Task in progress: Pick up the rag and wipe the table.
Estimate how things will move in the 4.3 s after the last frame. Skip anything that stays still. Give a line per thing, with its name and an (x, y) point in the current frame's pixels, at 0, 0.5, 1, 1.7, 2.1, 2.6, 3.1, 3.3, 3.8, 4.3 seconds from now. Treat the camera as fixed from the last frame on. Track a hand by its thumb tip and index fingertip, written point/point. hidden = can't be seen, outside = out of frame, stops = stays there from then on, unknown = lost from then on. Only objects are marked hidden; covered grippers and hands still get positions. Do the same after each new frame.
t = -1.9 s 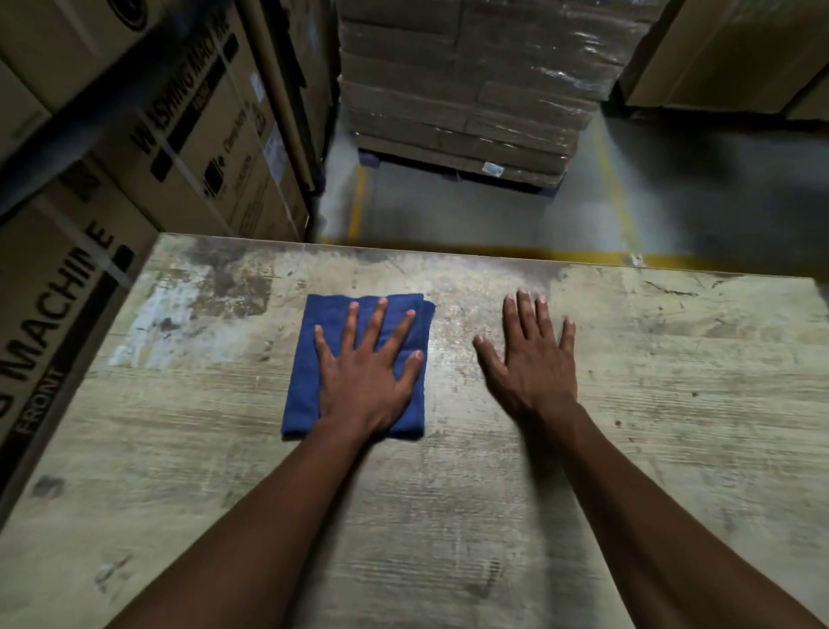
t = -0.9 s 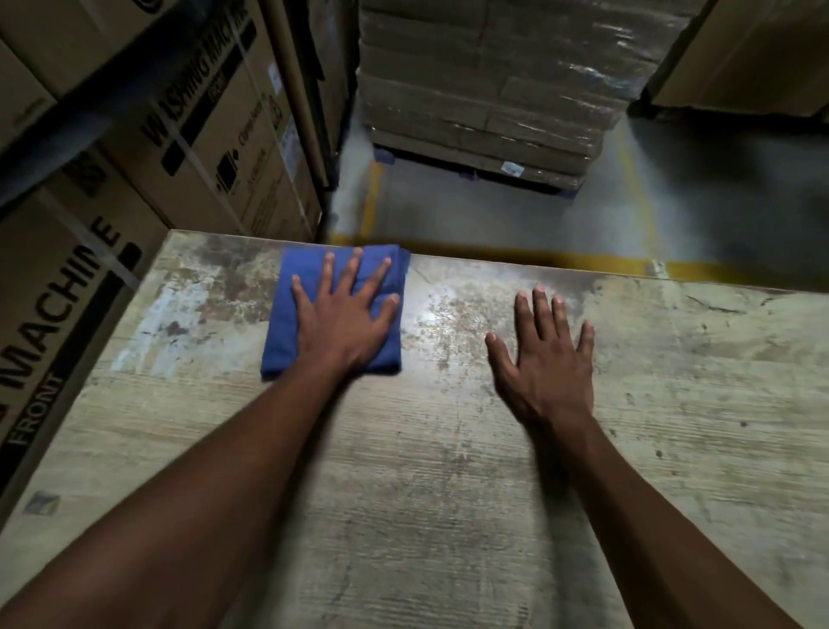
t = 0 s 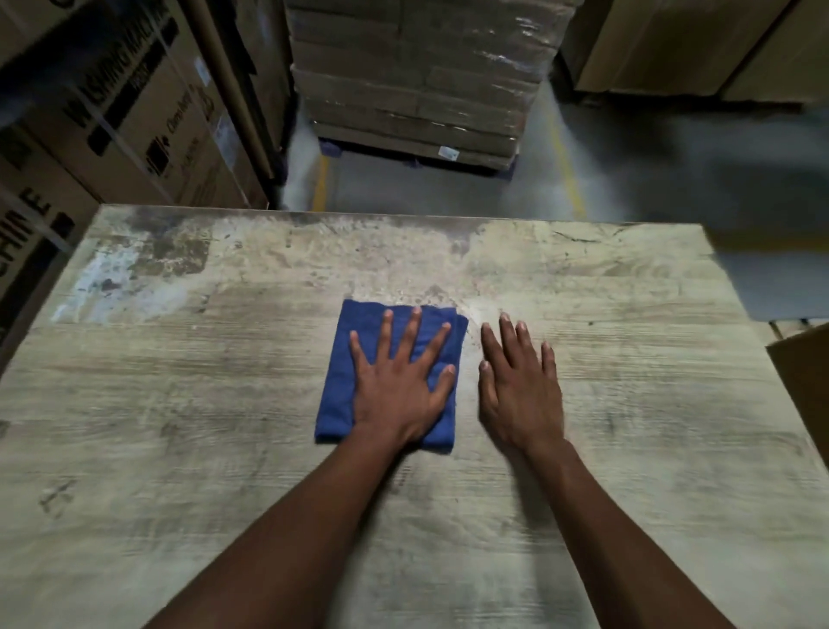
blue cloth rag: (392, 375) (413, 377) (407, 338) (332, 365) (320, 365) (281, 389) (273, 391) (299, 491) (416, 454) (407, 580)
left hand: (448, 365)/(440, 318) (471, 372)/(465, 327) (463, 334)/(457, 293) (389, 352)/(377, 308) (376, 352)/(365, 311) (338, 370)/(322, 326) (330, 373)/(314, 330) (365, 472)/(347, 417) (484, 447)/(465, 392) (482, 586)/(475, 513)
right hand: (488, 362)/(491, 323) (488, 364)/(491, 323) (484, 366)/(491, 326) (444, 391)/(471, 347) (440, 389)/(469, 344) (439, 390)/(468, 344) (436, 392)/(468, 345) (455, 393)/(479, 352) (533, 489)/(537, 440) (531, 489)/(538, 439)

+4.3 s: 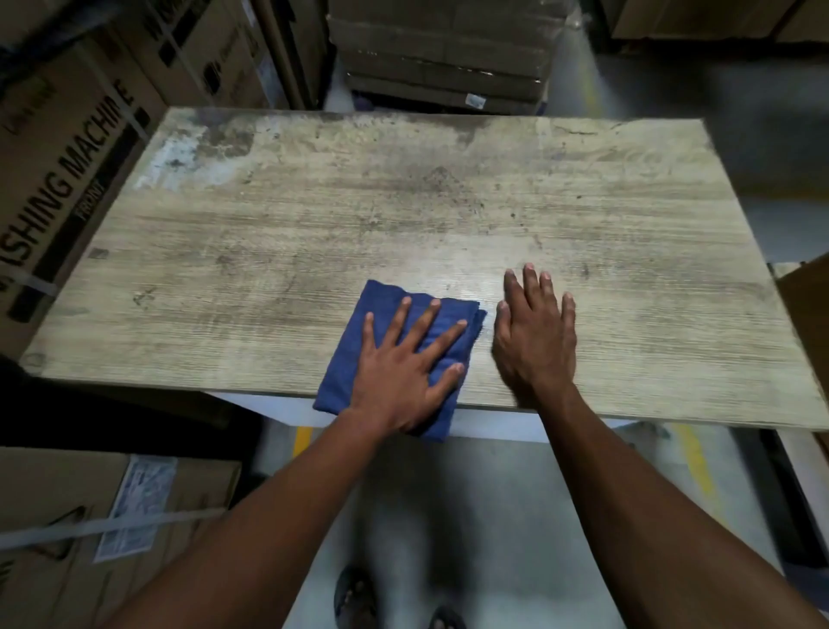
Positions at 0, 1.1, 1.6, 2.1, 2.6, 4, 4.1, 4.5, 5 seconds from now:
blue cloth rag: (400, 358) (293, 293) (264, 338) (257, 266) (172, 338) (114, 305) (112, 301) (214, 305) (124, 281)
left hand: (459, 363)/(458, 316) (344, 276)/(331, 241) (317, 322)/(303, 281) (305, 248)/(289, 220) (218, 306)/(190, 279) (152, 268)/(123, 253) (151, 264)/(122, 249) (265, 276)/(244, 243) (160, 245)/(135, 229)
right hand: (507, 303)/(516, 270) (370, 294)/(393, 258) (366, 294)/(387, 256) (366, 294)/(385, 256) (324, 300)/(356, 262) (275, 285)/(308, 248) (276, 284)/(308, 248) (292, 281)/(307, 246) (310, 250)/(322, 245)

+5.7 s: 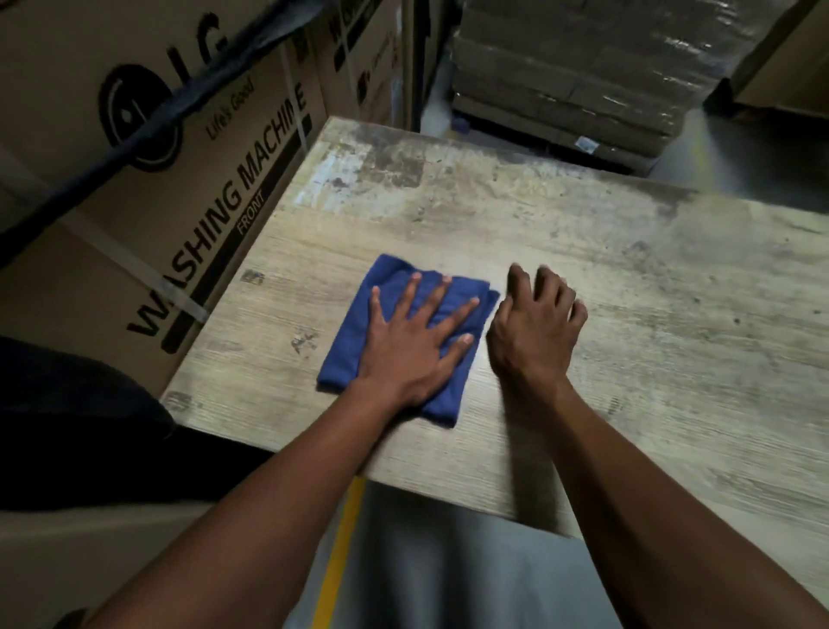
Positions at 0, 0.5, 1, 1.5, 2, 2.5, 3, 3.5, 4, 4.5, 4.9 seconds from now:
blue cloth rag: (407, 340) (372, 238) (297, 285) (362, 159) (420, 242) (470, 191) (445, 203) (373, 186) (549, 320) (593, 381) (595, 450)
left hand: (468, 334)/(472, 291) (427, 228)/(416, 196) (341, 250)/(310, 225) (407, 144)/(390, 125) (472, 243)/(476, 207) (516, 187)/(518, 162) (496, 199)/(496, 169) (415, 164)/(394, 144) (614, 332)/(621, 292) (631, 470)/(624, 364) (627, 585)/(628, 438)
right hand: (510, 302)/(519, 275) (497, 264)/(514, 240) (497, 243)/(518, 226) (502, 224)/(532, 195) (513, 221)/(533, 192) (516, 230)/(535, 195) (520, 229)/(534, 199) (531, 228)/(536, 195) (668, 305)/(657, 286) (604, 411)/(608, 355) (613, 557)/(633, 436)

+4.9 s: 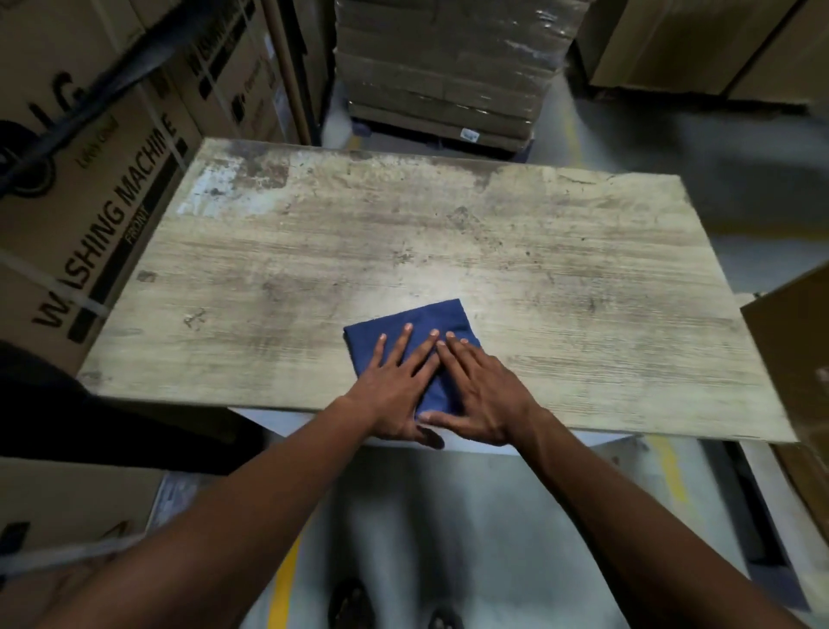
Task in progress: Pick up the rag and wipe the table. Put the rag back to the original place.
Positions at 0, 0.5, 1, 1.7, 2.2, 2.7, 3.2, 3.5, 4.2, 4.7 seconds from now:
blue cloth rag: (414, 353) (442, 431) (501, 474) (562, 414) (577, 337) (634, 214) (638, 124) (648, 131) outside outside
left hand: (444, 438)/(440, 341) (428, 474)/(461, 443) (429, 471)/(460, 463) (466, 342)/(467, 324) (483, 293)/(486, 281) (389, 190)/(491, 156) (384, 91)/(496, 64) (410, 92)/(513, 102) (778, 71)/(757, 55) outside/(827, 164)
right hand: (423, 416)/(443, 340) (499, 477)/(475, 445) (589, 475)/(562, 478) (672, 326)/(633, 313) (727, 331)/(655, 306) (819, 239)/outside (808, 138)/outside (813, 126)/outside outside outside

